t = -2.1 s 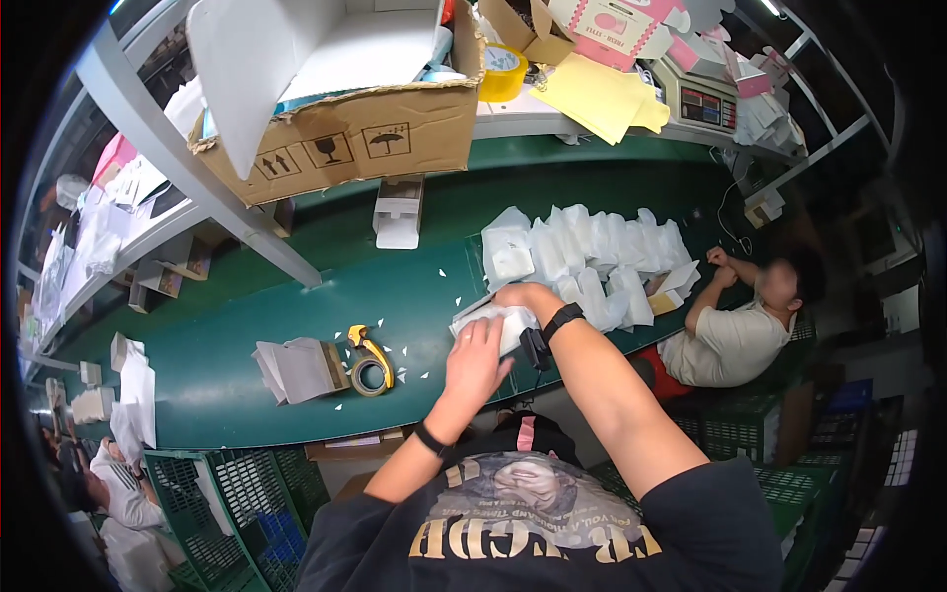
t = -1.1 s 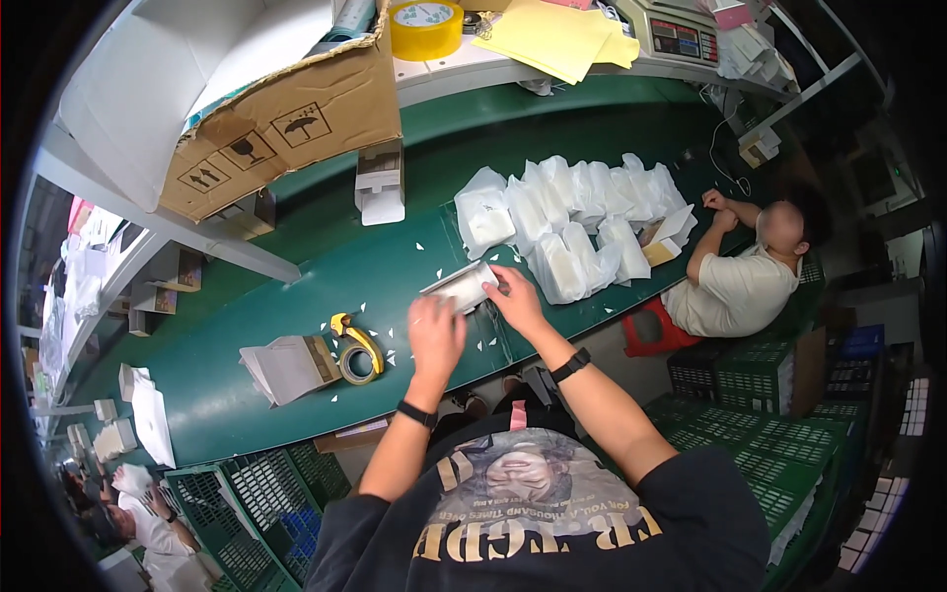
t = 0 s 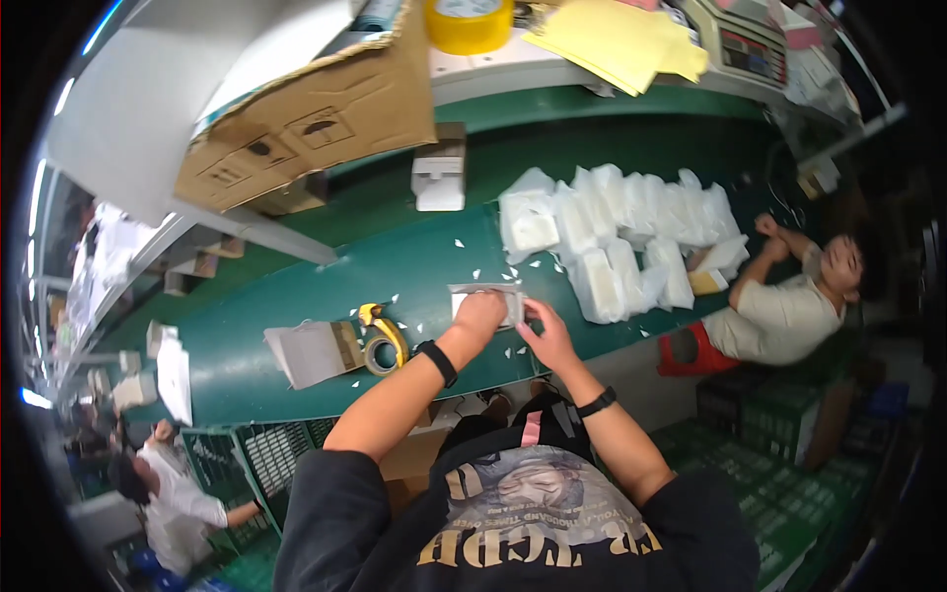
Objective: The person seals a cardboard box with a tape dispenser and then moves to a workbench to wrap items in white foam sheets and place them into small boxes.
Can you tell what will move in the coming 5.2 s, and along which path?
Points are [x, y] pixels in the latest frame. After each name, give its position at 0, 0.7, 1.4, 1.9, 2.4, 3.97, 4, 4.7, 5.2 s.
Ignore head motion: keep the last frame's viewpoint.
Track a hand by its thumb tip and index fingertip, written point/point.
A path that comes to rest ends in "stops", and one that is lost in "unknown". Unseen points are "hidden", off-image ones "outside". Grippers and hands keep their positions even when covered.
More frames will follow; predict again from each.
white item in a translucent white bag: [485, 308] [487, 368] [417, 395] [423, 402] [474, 374] [479, 448] [478, 448] [448, 446] [408, 454]
small white and tan product box: [490, 303] [580, 330] [614, 370] [442, 293] stops
small white and tan product box: [716, 266] [716, 266] [716, 266] [716, 266] [716, 266] [551, 289] [546, 286] [529, 279] [529, 279]
left hand: [494, 309]/[495, 302] [439, 419]/[425, 354] [361, 415]/[364, 383] [363, 433]/[369, 398] [417, 398]/[415, 366] [447, 498]/[446, 465] [445, 498]/[444, 466] [425, 491]/[423, 470] [381, 494]/[385, 475]
right hand: [521, 325]/[531, 298] [593, 363]/[604, 316] [616, 363]/[637, 323] [487, 333]/[495, 321] [710, 321]/[720, 307] [558, 325]/[554, 317] [553, 322]/[549, 313] [410, 364]/[399, 352] [357, 371]/[356, 361]

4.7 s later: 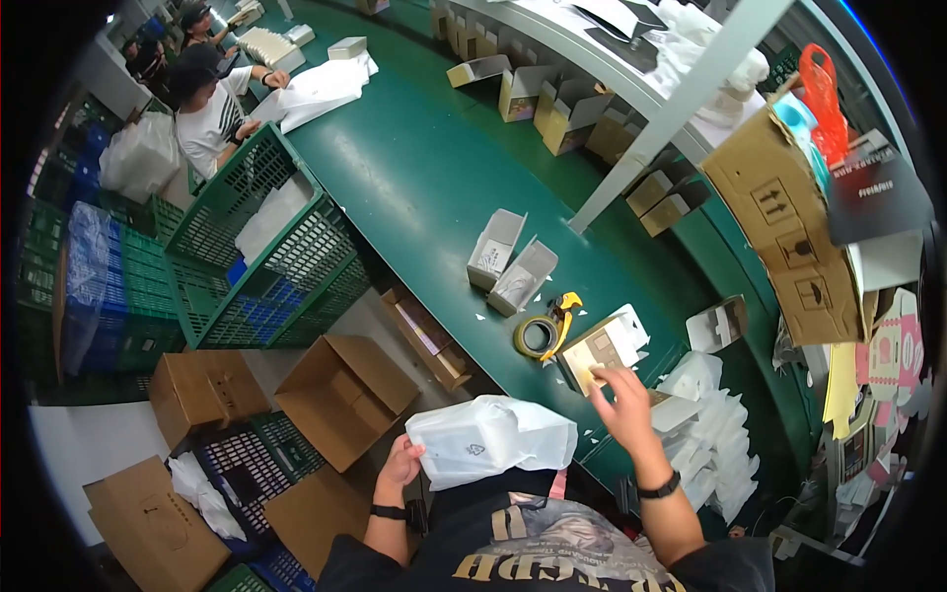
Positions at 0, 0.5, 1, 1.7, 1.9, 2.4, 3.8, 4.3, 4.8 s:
white item in a translucent white bag: [482, 440] [439, 406] [420, 390] [430, 386] [408, 395] [388, 403] [410, 376] [568, 416] [573, 412]
small white and tan product box: [602, 349] [602, 349] [610, 352] [632, 306] [564, 202] [434, 170] [433, 212] stops
left hand: [422, 448]/[432, 429] [378, 405]/[392, 392] [363, 377]/[378, 365] [372, 375]/[388, 360] [354, 393]/[370, 377] [335, 426]/[347, 404] [351, 398]/[367, 367] [503, 423]/[517, 381] [562, 408]/[580, 388]
right hand: [594, 389]/[599, 374] [507, 319]/[512, 311] [621, 344]/[637, 333] [614, 361]/[613, 346] [569, 264]/[564, 245] [439, 187]/[436, 187] [520, 265]/[515, 256] [596, 427]/[600, 405] [585, 425]/[591, 414]

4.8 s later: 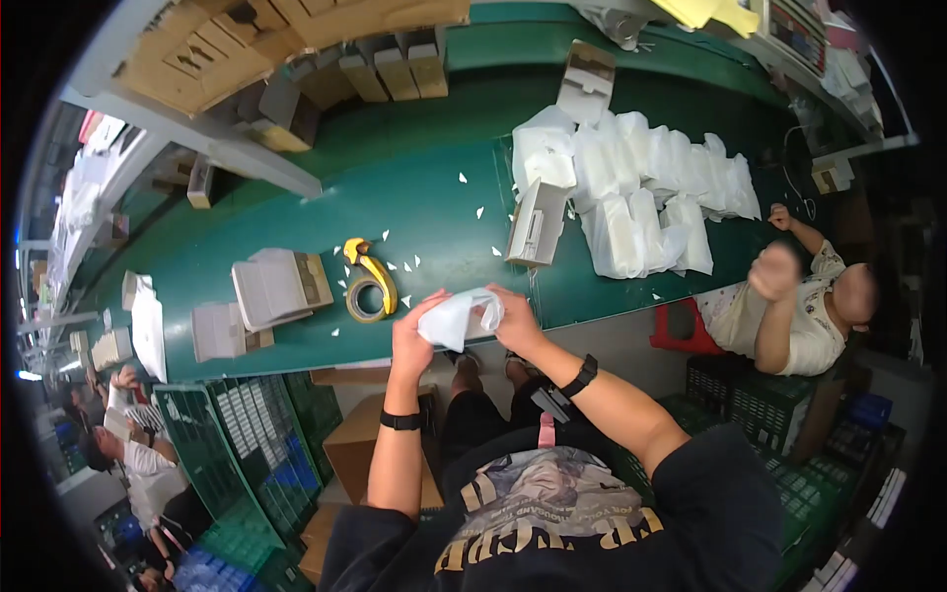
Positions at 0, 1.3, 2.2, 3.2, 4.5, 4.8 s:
white item in a translucent white bag: [459, 317] [483, 310] [598, 244] [583, 237] [530, 259] [526, 264]
small white and tan product box: [537, 223] [537, 223] [537, 223] [537, 223] [525, 255] [522, 264]
left hand: [448, 324]/[441, 293] [480, 329]/[469, 293] [583, 266]/[554, 235] [559, 284]/[544, 272] [514, 296]/[501, 264] [533, 303]/[516, 268]
right hand: [483, 314]/[474, 302] [514, 287]/[519, 269] [610, 220]/[601, 209] [561, 214]/[576, 210] [543, 244]/[560, 236] [543, 265]/[558, 260]

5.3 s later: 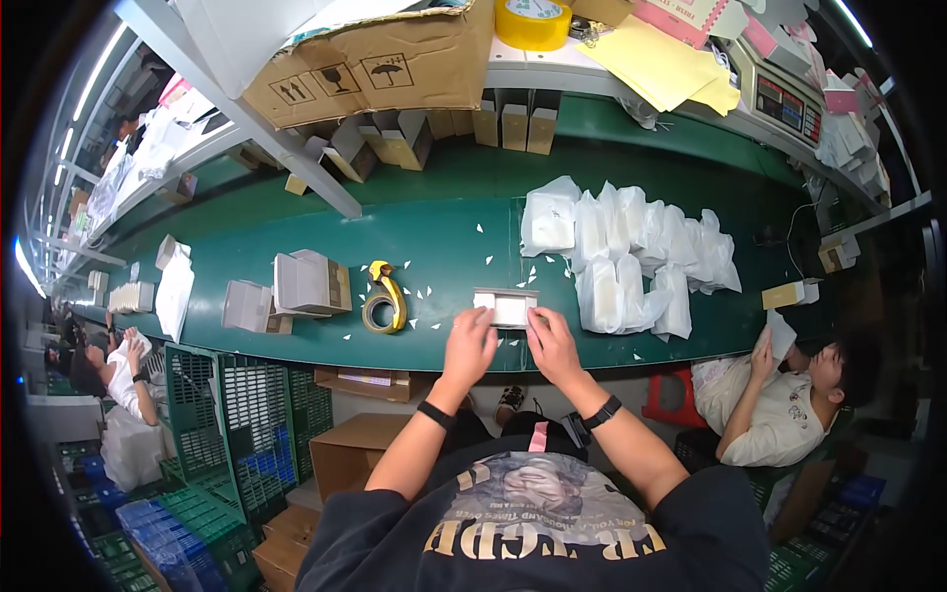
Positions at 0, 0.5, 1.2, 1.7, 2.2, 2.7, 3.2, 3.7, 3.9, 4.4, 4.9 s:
left hand: [488, 330]/[485, 309] [475, 284]/[482, 291] [490, 316]/[493, 296] [457, 269]/[450, 246] [493, 326]/[507, 301] [490, 331]/[509, 307] [500, 333]/[506, 299] [512, 347]/[511, 317] [514, 340]/[509, 308] [518, 347]/[507, 313] [520, 344]/[507, 313]
right hand: [530, 332]/[532, 310] [535, 294]/[531, 292] [527, 322]/[528, 298] [515, 325]/[516, 302] [527, 325]/[522, 302] [525, 332]/[516, 310] [522, 334]/[514, 309] [515, 331]/[533, 313] [512, 319]/[536, 300] [520, 333]/[542, 300] [518, 336]/[532, 296]

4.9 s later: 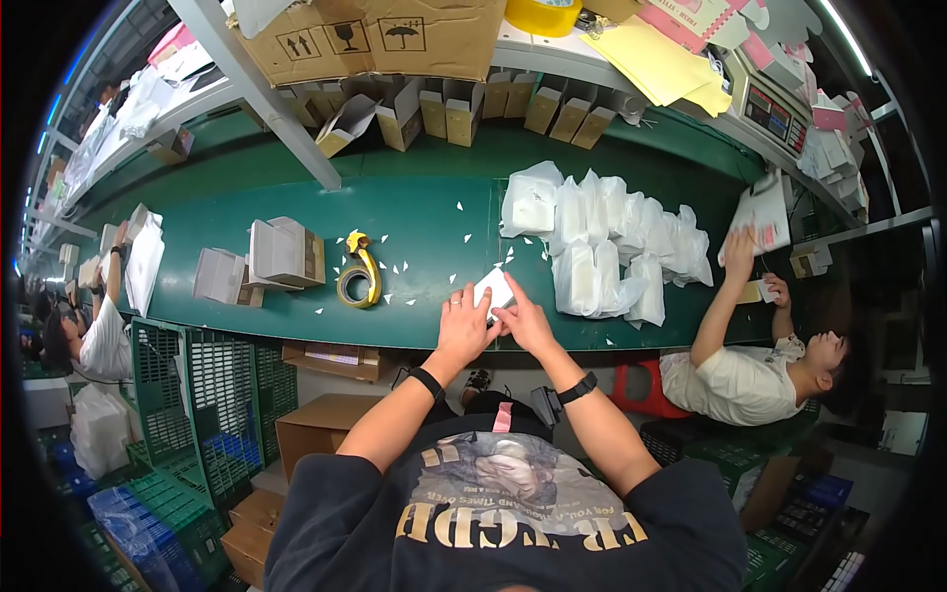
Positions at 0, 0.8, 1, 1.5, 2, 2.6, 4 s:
small white and tan product box: [493, 293] [472, 292] [479, 291] [480, 296] [481, 297] [489, 314] [433, 378]
left hand: [497, 322]/[485, 290] [481, 321]/[469, 287] [484, 320]/[474, 285] [483, 326]/[475, 290] [479, 324]/[475, 291] [487, 338]/[489, 305] [418, 398]/[407, 379]
right hand: [495, 314]/[511, 275] [476, 306]/[489, 268] [483, 310]/[501, 274] [479, 315]/[500, 279] [479, 318]/[497, 277] [487, 333]/[490, 286] [455, 369]/[453, 344]

